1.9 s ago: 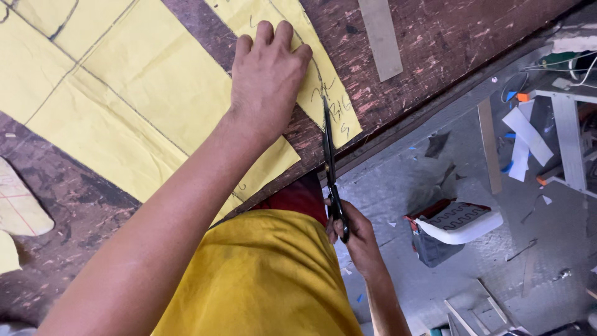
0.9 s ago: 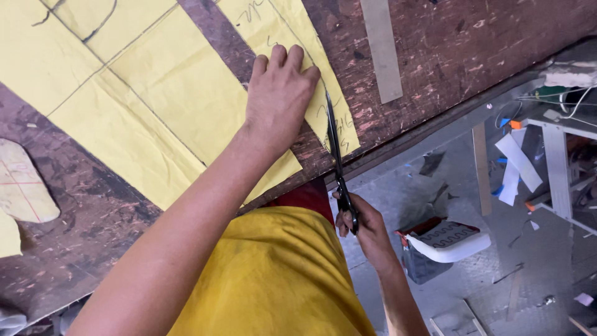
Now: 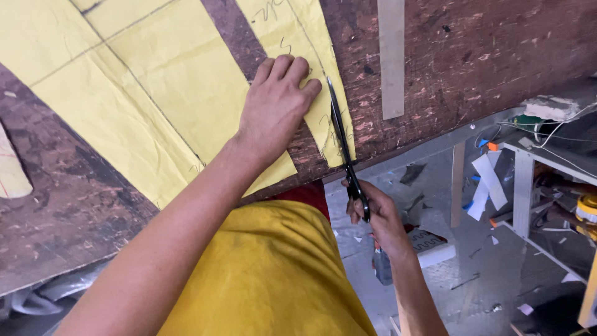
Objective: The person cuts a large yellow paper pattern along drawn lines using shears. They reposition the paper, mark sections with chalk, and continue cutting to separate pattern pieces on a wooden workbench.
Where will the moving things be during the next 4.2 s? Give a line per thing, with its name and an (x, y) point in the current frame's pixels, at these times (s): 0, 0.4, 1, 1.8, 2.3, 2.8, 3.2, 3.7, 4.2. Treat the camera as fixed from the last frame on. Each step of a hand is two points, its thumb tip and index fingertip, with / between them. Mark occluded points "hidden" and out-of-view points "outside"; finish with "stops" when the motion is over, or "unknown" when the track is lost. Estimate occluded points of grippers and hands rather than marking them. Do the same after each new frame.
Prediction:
black-handled tailor's shears: (349, 164) (352, 161) (353, 149) (349, 128) (350, 111) (340, 93) (337, 83) (334, 70) (329, 59)
left hand: (292, 103)/(307, 86) (293, 108)/(307, 92) (293, 111)/(305, 97) (293, 117)/(305, 102) (298, 121)/(309, 105) (267, 60)/outside stops
right hand: (354, 202)/(344, 186) (358, 196)/(350, 181) (362, 183)/(352, 168) (361, 163)/(350, 148) (365, 150)/(352, 135) (356, 135)/(346, 122) (350, 123)/(344, 112) (344, 106)/(339, 95) (340, 93)/(334, 87)

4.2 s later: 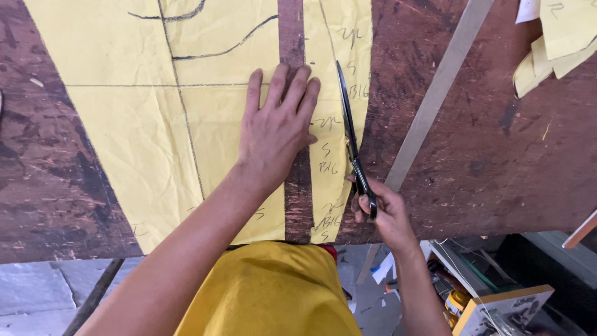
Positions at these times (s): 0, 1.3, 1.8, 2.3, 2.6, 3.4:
black-handled tailor's shears: (355, 159) (359, 118) (361, 111) (364, 99) (365, 91) (376, 75)
right hand: (358, 194)/(349, 179) (366, 157)/(357, 142) (370, 147)/(361, 133) (376, 139)/(366, 123) (383, 135)/(371, 113) (395, 119)/(390, 97)

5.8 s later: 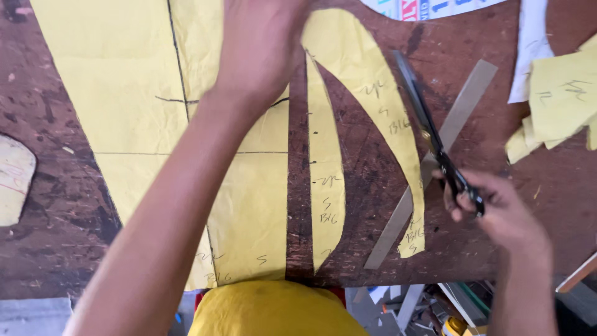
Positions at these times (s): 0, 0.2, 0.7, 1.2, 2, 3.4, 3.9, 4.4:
black-handled tailor's shears: (440, 155) (461, 185) (496, 210) (522, 183) (541, 205) stops
narrow pointed yellow paper piece: (326, 175) (326, 175) (326, 175) (326, 175) (361, 195) (356, 173) (351, 157) (348, 156)
curved yellow paper strip: (396, 121) (396, 121) (396, 121) (419, 86) (374, 109) (372, 83) (373, 86) (371, 90)
right hand: (451, 198)/(436, 178) (452, 243)/(439, 221) (459, 245)/(462, 232) (483, 214)/(508, 202) (381, 195)/(388, 163) (387, 156)/(406, 108) (384, 158)/(397, 110) (384, 162)/(398, 115)

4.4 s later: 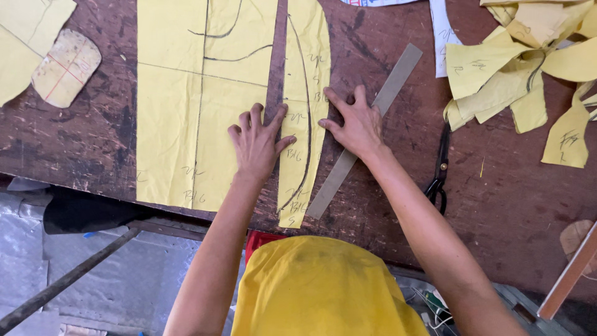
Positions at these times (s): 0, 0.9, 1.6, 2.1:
left hand: (294, 140)/(283, 105) (307, 147)/(300, 109) (308, 152)/(301, 109) (309, 160)/(301, 109)
right hand: (321, 125)/(327, 90) (318, 132)/(326, 93) (314, 138)/(322, 97) (317, 142)/(327, 100)

